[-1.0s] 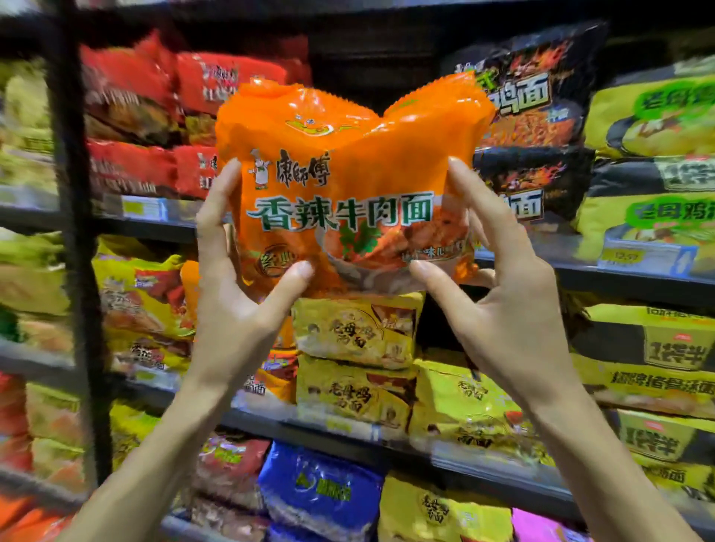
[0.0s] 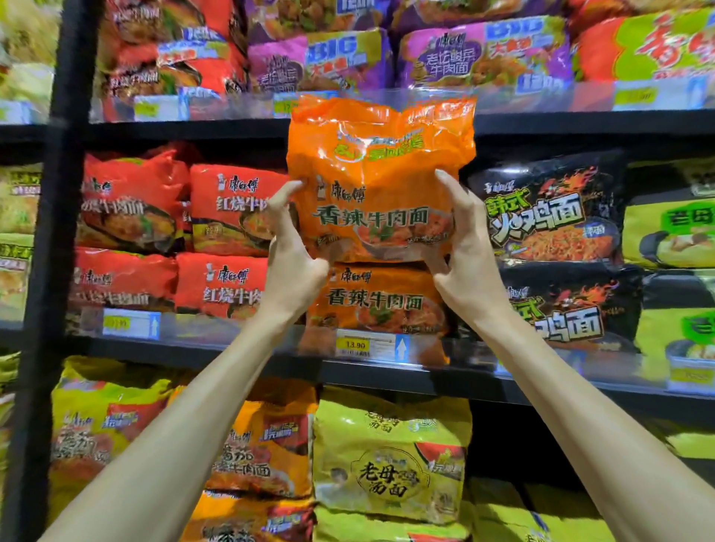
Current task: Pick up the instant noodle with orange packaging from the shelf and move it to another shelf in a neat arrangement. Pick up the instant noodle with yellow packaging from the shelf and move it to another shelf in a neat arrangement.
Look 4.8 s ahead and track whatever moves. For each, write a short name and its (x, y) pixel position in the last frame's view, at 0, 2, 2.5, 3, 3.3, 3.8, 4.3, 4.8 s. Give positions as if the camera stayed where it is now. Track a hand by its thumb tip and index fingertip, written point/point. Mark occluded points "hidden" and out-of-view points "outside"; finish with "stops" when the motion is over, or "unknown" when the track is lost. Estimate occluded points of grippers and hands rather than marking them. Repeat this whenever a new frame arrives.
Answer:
orange instant noodle multipack: (380, 182) (386, 214) (386, 214) hidden hidden hidden hidden hidden
left hand: (329, 255)/(299, 195) (347, 282)/(339, 240) unknown
right hand: (421, 247)/(442, 173) (437, 317)/(441, 268) (559, 526)/(528, 430) outside unknown

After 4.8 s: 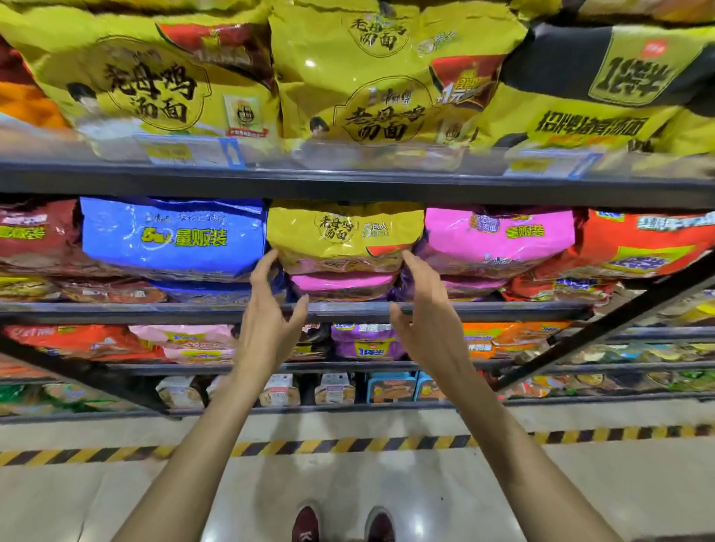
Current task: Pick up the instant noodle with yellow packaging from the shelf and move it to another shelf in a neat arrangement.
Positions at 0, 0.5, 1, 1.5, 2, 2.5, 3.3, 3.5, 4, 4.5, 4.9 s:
yellow instant noodle multipack: (344, 237) (345, 237) (345, 253) (342, 262) (339, 291) (319, 315) outside outside outside outside outside
left hand: (304, 296)/(270, 250) (320, 298)/(274, 241) (326, 307)/(282, 257) (321, 311)/(277, 258) (311, 344)/(276, 277) (275, 369)/(251, 295) unknown
right hand: (401, 309)/(407, 252) (365, 292)/(399, 242) (377, 301)/(405, 244) (371, 308)/(410, 245) (377, 322)/(413, 264) (362, 363)/(406, 281) unknown

